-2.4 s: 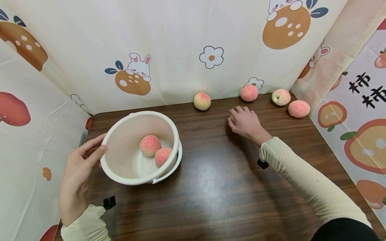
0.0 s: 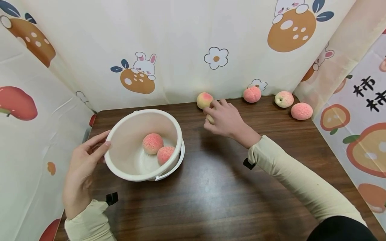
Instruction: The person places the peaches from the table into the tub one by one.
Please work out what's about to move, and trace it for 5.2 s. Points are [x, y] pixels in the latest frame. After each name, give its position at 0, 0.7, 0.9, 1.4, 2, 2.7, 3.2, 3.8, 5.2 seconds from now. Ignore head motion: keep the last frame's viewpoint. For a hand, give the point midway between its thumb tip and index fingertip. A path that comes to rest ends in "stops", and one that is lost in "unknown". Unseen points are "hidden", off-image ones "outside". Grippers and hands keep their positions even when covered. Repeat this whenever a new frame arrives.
pale yellow and pink peach: [215, 118] [199, 111] [195, 109] [178, 110] [160, 120] [156, 136] [151, 144] [144, 162] [145, 165]
right hand: [208, 117] [192, 110] [187, 109] [170, 111] [150, 120] [148, 137] [143, 147] [138, 168] [143, 167]

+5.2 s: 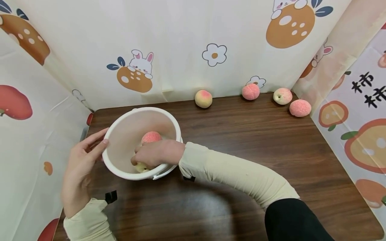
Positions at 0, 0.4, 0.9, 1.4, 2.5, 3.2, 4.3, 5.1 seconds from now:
right hand: [141, 167] [141, 166] [135, 154] [138, 136] [171, 100] [191, 98] [197, 99] [195, 98]

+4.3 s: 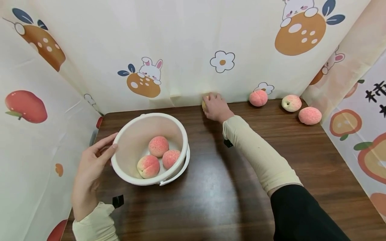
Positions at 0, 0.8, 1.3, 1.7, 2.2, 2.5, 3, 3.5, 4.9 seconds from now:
yellow peach with red blush: [209, 103] [207, 102] [209, 103] [207, 105] [203, 104] [198, 102] [191, 104] [182, 108] [160, 132]
right hand: [204, 104] [203, 103] [204, 103] [202, 107] [198, 106] [192, 104] [186, 107] [177, 110] [151, 140]

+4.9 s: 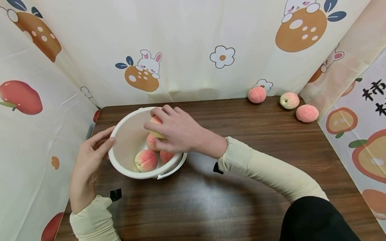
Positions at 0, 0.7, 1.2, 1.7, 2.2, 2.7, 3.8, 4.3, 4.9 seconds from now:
yellow peach with red blush: [159, 127] [158, 137] [159, 139] [160, 139] [161, 139] hidden [165, 137] stops
right hand: [150, 134] [153, 143] [157, 147] [155, 147] [153, 146] [153, 144] [154, 119] [172, 110] [196, 100]

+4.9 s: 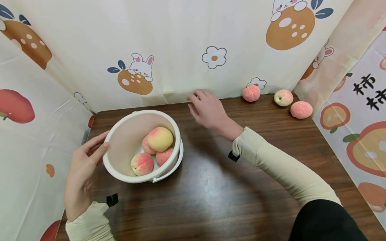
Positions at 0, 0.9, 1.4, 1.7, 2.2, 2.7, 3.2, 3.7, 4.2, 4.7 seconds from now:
pink peach: [251, 93] [251, 93] [251, 93] [251, 93] [250, 93] [249, 93] [249, 93] [248, 96] [243, 101] [236, 104]
right hand: [189, 101] [222, 94] [236, 91] [243, 92] [246, 90] [247, 92] [246, 92] [246, 94] [240, 100] [234, 103]

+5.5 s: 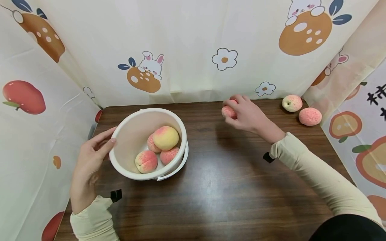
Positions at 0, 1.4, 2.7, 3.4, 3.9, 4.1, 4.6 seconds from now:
pink peach: [231, 110] [193, 117] [156, 146] [155, 160] stops
right hand: [226, 110] [186, 121] [149, 152] [156, 157] [157, 151] [162, 147] [175, 138]

